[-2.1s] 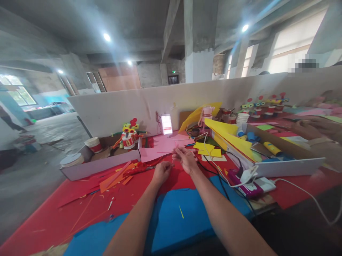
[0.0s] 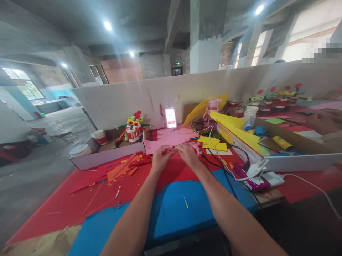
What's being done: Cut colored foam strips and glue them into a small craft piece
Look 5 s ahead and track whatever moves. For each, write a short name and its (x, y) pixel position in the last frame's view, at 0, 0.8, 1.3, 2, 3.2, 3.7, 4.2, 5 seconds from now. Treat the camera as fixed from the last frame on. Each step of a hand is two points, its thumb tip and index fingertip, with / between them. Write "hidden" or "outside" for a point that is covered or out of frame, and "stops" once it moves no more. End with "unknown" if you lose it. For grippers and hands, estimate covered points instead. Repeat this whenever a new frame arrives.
scissors with red and yellow handles: hidden hidden hidden hidden (156, 159) (163, 148) (154, 148) (168, 159)
long pink foam strip: (170, 150) (171, 149) (172, 150) (172, 149) (179, 150) (178, 149) (181, 147) (183, 142)
left hand: (174, 153)/(173, 149) (171, 150)/(171, 152) (170, 151)/(171, 152) (171, 152)/(172, 154) (153, 156)/(154, 159) (159, 155)/(160, 150) (152, 154)/(154, 148) (170, 165)/(178, 158)
right hand: (176, 150)/(172, 152) (175, 151)/(172, 153) (175, 150)/(172, 152) (174, 152)/(173, 155) (177, 147)/(177, 152) (176, 146)/(177, 152) (178, 143)/(178, 149) (185, 139)/(183, 143)

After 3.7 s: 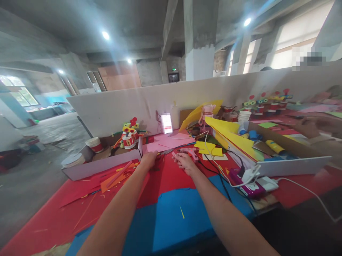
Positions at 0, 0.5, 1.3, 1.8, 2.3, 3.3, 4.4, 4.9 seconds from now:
scissors with red and yellow handles: (160, 154) (150, 155) (164, 167) (166, 169) (166, 170) (165, 170) (165, 164) (165, 165)
long pink foam strip: (175, 156) (178, 153) (179, 148) (179, 148) (179, 149) (179, 149) (175, 149) (175, 150)
left hand: (156, 162)/(157, 156) (149, 161)/(151, 155) (166, 173)/(174, 165) (166, 175)/(176, 168) (166, 175)/(175, 170) (168, 171)/(173, 175) (163, 171)/(166, 163) (163, 171)/(165, 163)
right hand: (172, 152)/(173, 159) (175, 149)/(175, 155) (181, 145)/(180, 150) (181, 145)/(180, 150) (179, 147)/(180, 151) (178, 149)/(179, 153) (176, 151)/(176, 151) (176, 152)/(174, 152)

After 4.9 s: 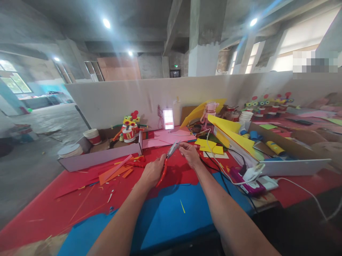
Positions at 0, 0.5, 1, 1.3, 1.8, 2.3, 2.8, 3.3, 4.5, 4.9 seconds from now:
scissors with red and yellow handles: (166, 159) (167, 159) (167, 159) (167, 158) (167, 158) (165, 162) (172, 160) (170, 171) (162, 159) (156, 148)
long pink foam strip: (177, 146) (177, 146) (177, 146) (177, 145) (177, 145) (185, 151) (178, 154) (169, 161) (158, 150) (165, 158)
left hand: (164, 166)/(166, 158) (164, 166)/(166, 158) (164, 166)/(166, 158) (164, 166)/(166, 157) (164, 167)/(166, 158) (162, 168)/(163, 161) (168, 164)/(169, 164) (171, 157)/(169, 160) (158, 153)/(158, 156) (166, 158)/(164, 161)
right hand: (178, 147)/(176, 147) (177, 147)/(175, 147) (177, 147)/(176, 147) (177, 146)/(175, 147) (177, 146)/(176, 147) (182, 142)/(181, 141) (180, 143)/(179, 142) (168, 151)/(166, 150) (165, 154)/(166, 152) (166, 155)/(166, 161)

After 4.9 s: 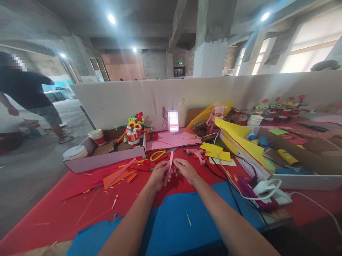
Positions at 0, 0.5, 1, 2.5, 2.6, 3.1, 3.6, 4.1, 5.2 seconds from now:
scissors with red and yellow handles: (161, 153) (167, 151) (166, 153) (169, 153) stops
long pink foam strip: (170, 164) (178, 168) (179, 173) (182, 175) (184, 174) (180, 164) (181, 162) (184, 169) (184, 166)
pink foam strip: (123, 170) (123, 170) (123, 170) (123, 170) (123, 170) (138, 168) (153, 167) (166, 169) hidden
yellow foam strip: hidden hidden hidden hidden hidden (140, 161) (126, 164) (130, 164) (124, 167)
left hand: (172, 164)/(170, 167) (168, 158)/(168, 159) (160, 158)/(162, 160) (146, 156)/(147, 155) (144, 157)/(145, 157) (135, 159)/(133, 162) (157, 152)/(154, 156) (173, 156)/(171, 162) (142, 158)/(143, 158)
right hand: (171, 160)/(171, 166) (179, 159)/(180, 161) (175, 163)/(176, 165) (174, 162)/(174, 164) (174, 162)/(173, 164) (177, 162)/(174, 158) (176, 159)/(174, 161) (177, 161)/(176, 164) (179, 158)/(179, 162)

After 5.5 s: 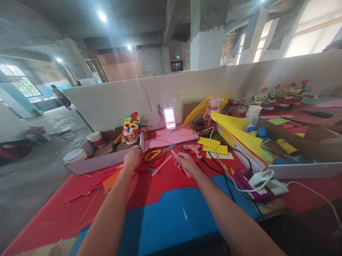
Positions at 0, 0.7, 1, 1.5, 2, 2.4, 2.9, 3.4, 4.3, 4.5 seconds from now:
long pink foam strip: (162, 165) (162, 165) (162, 165) (167, 159) (161, 160) (160, 157) (166, 164) (173, 164) (171, 167) (170, 167)
pink foam strip: hidden hidden hidden (147, 187) (147, 185) (151, 153) (158, 158) (154, 165) (157, 166) (157, 167)
yellow foam strip: (120, 166) (120, 159) (140, 163) (163, 169) (160, 171) stops
left hand: (141, 156)/(142, 157) (142, 154)/(143, 155) (162, 157)/(162, 158) (166, 164)/(160, 164) (160, 161)/(160, 164) (162, 155)/(159, 159) (169, 162)/(166, 165) (166, 157)/(165, 161) (169, 159)/(169, 161) (169, 160)/(169, 161)
right hand: (174, 155)/(175, 159) (174, 155)/(175, 160) (175, 156)/(176, 160) (173, 154)/(176, 156) (174, 156)/(175, 158) (174, 155)/(174, 157) (172, 156)/(174, 159) (171, 159)/(174, 162) (170, 162)/(169, 166) (169, 162)/(170, 166)

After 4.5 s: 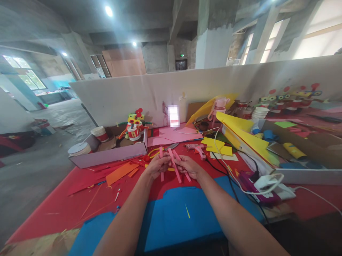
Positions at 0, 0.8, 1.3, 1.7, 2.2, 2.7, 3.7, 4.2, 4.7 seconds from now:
long pink foam strip: (175, 165) (167, 184) stops
pink foam strip: (161, 164) (161, 159) (163, 153) (164, 155) (162, 161) stops
right hand: (173, 160)/(173, 164) (175, 155)/(177, 156) (171, 161)/(175, 162) (173, 161)/(177, 162) (177, 157)/(178, 159) (176, 156)/(176, 159) (175, 159)/(177, 160) (177, 155)/(177, 157) (176, 155)/(176, 158)

